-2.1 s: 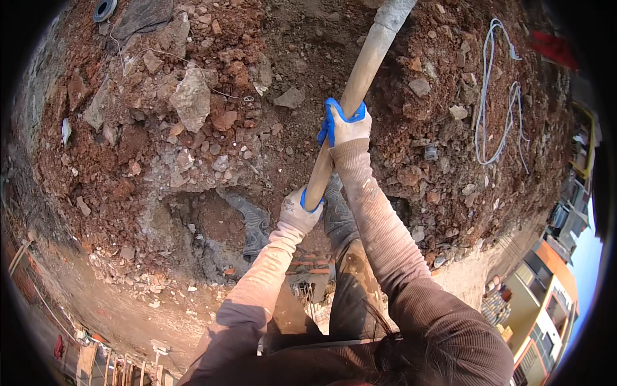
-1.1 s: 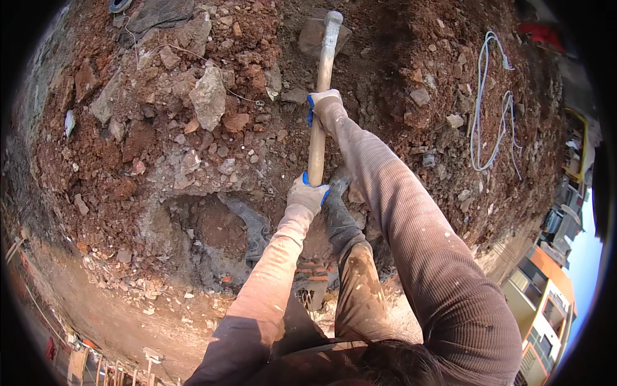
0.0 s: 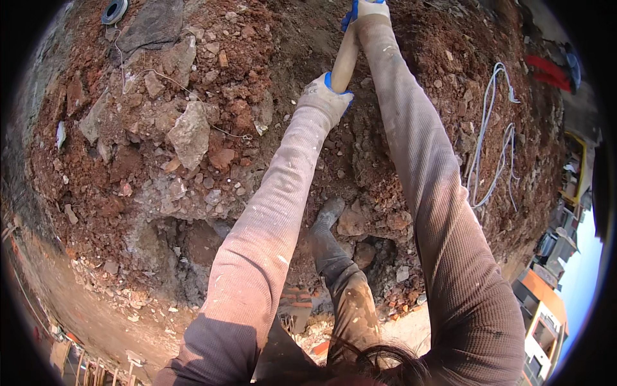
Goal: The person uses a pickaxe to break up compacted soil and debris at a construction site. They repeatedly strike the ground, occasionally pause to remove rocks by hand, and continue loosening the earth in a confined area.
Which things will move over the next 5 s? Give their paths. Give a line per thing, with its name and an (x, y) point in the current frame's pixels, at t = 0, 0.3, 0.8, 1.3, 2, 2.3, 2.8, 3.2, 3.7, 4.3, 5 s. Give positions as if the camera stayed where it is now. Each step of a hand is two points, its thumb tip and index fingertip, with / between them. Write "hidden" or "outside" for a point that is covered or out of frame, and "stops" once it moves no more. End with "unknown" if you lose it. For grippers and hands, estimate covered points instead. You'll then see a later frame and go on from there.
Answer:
wooden-handled pickaxe (hoe): (357, 19) (314, 80) (312, 133) (476, 41) (419, 62) (353, 103) (368, 198) (314, 150) (306, 252) (263, 271) (269, 221)
left hand: (350, 95)/(336, 81) (325, 197)/(311, 187) (333, 265)/(326, 261) (387, 198)/(380, 172) (359, 190)/(353, 170) (354, 204)/(341, 197) (319, 302)/(314, 294) (301, 265)/(290, 256) (293, 345)/(286, 338) (256, 351)/(249, 346) (250, 309)/(244, 303)
right hand: (344, 9)/(352, 16) (298, 96)/(307, 104) (304, 144)/(317, 137) (455, 50)/(463, 41) (389, 74)/(396, 81) (339, 112)/(348, 118) (343, 224)/(341, 226) (300, 149)/(309, 153) (292, 260)/(299, 260) (251, 274)/(263, 273) (252, 226)/(264, 226)

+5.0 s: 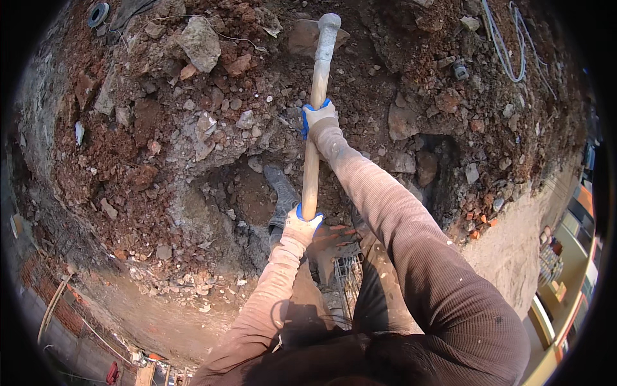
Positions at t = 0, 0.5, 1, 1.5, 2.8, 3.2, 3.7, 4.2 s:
wooden-handled pickaxe (hoe): (318, 96) (365, 81) (335, 183) (368, 25) (318, 130) (274, 205) (390, 155) (309, 188)
left hand: (321, 216)/(312, 210) (343, 216)/(336, 204) (332, 288)/(325, 281) (354, 151)/(344, 145) (302, 235)/(297, 233) (254, 301)/(247, 294) (342, 261)/(335, 249) (266, 270)/(259, 259)
right hand: (301, 108)/(314, 108) (340, 96)/(352, 98) (325, 196)/(337, 194) (349, 37)/(364, 41) (306, 140)/(326, 136) (256, 212)/(268, 211) (372, 157)/(381, 158) (294, 187)/(302, 190)

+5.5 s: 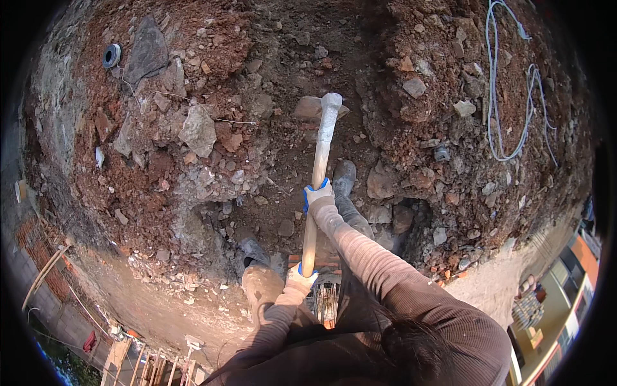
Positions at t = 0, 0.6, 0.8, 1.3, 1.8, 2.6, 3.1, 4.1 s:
wooden-handled pickaxe (hoe): (319, 172) (303, 133) (324, 201) (298, 157) (262, 238) (159, 235) (147, 239) (146, 255)
flat brown rock: hidden hidden hidden hidden hidden hidden (278, 89) (290, 132)
left hand: (310, 282)/(303, 272) (322, 238)/(313, 234) (334, 294)/(328, 288) (303, 259)/(296, 250) (265, 362)/(253, 353) (175, 318)/(167, 311) (145, 319)/(144, 317) (150, 329)/(139, 317)
right hand: (293, 197)/(308, 191) (294, 152)/(308, 147) (311, 217)/(325, 209) (288, 170)/(300, 168) (248, 266)/(261, 259) (276, 105)/(278, 87) (279, 96)/(279, 82) (303, 145)/(312, 139)

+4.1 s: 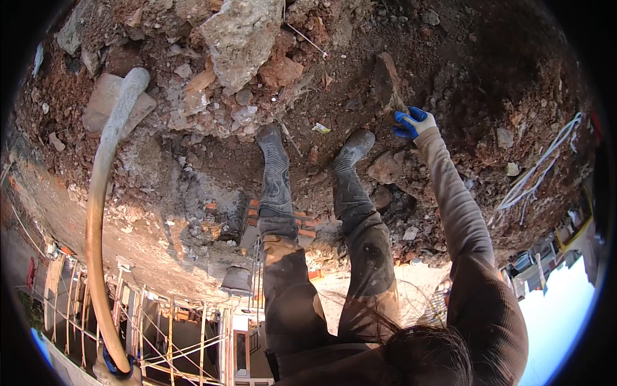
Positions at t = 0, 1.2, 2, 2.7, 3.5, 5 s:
wooden-handled pickaxe (hoe): (94, 207) (100, 166) (96, 161) (94, 171) (95, 177) (436, 207)
left hand: (126, 351)/(106, 336) (117, 332)/(93, 313) (101, 330)/(95, 319) (119, 337)/(89, 311) (122, 328)/(94, 306) (342, 315)/(326, 310)
right hand: (401, 113)/(405, 107) (375, 36)/(390, 26) (378, 41)/(387, 42) (334, 109)/(365, 86) (331, 153)/(344, 125) (425, 223)/(419, 217)

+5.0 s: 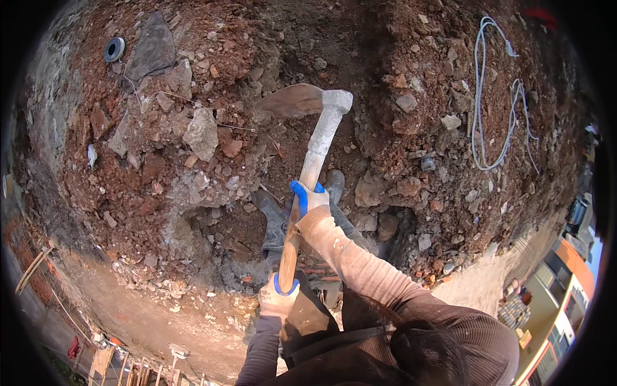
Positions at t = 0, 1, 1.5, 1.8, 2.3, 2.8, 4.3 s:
wooden-handled pickaxe (hoe): (309, 174) (342, 192) (360, 204) (372, 127) (328, 165) (343, 87) (322, 188)
left hand: (298, 282)/(285, 280) (321, 277)/(316, 271) (363, 299)/(346, 287) (374, 242)/(362, 229) (351, 255)/(346, 251) (349, 192)/(341, 186) (318, 278)/(312, 275)
right hand: (293, 182)/(297, 184) (328, 195)/(335, 196) (346, 220)/(351, 221) (357, 149)/(363, 150) (319, 178)/(332, 177) (328, 100)/(340, 100) (307, 205)/(312, 207)

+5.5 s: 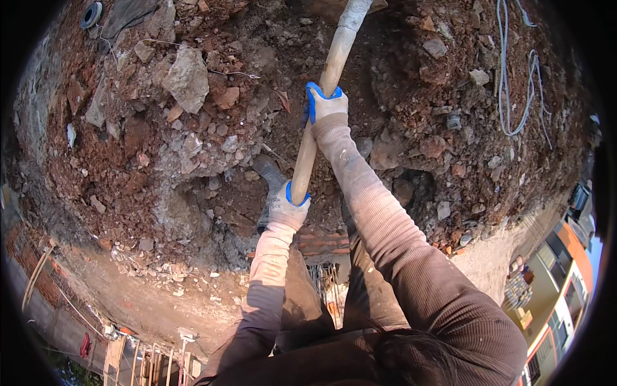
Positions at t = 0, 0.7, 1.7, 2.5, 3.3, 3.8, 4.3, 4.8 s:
wooden-handled pickaxe (hoe): (330, 79) (335, 99) (319, 116) (372, 126) (343, 190) (329, 119) (297, 196) (285, 240)
large gray stone chunk: hidden hidden hidden hidden (296, 117) (296, 117) (259, 214) (227, 255)
left hand: (309, 198)/(299, 188) (311, 213)/(302, 205) (310, 230)/(300, 220) (348, 275)/(334, 264) (326, 297)/(313, 292) (332, 232)/(316, 223) (306, 282)/(293, 269) (304, 291)/(296, 279)
right hand: (308, 88)/(314, 95) (310, 110)/(316, 118) (303, 126)/(313, 130) (344, 143)/(350, 147) (324, 202)/(326, 205) (312, 128)/(319, 132) (294, 182)/(299, 185) (286, 223)/(291, 223)

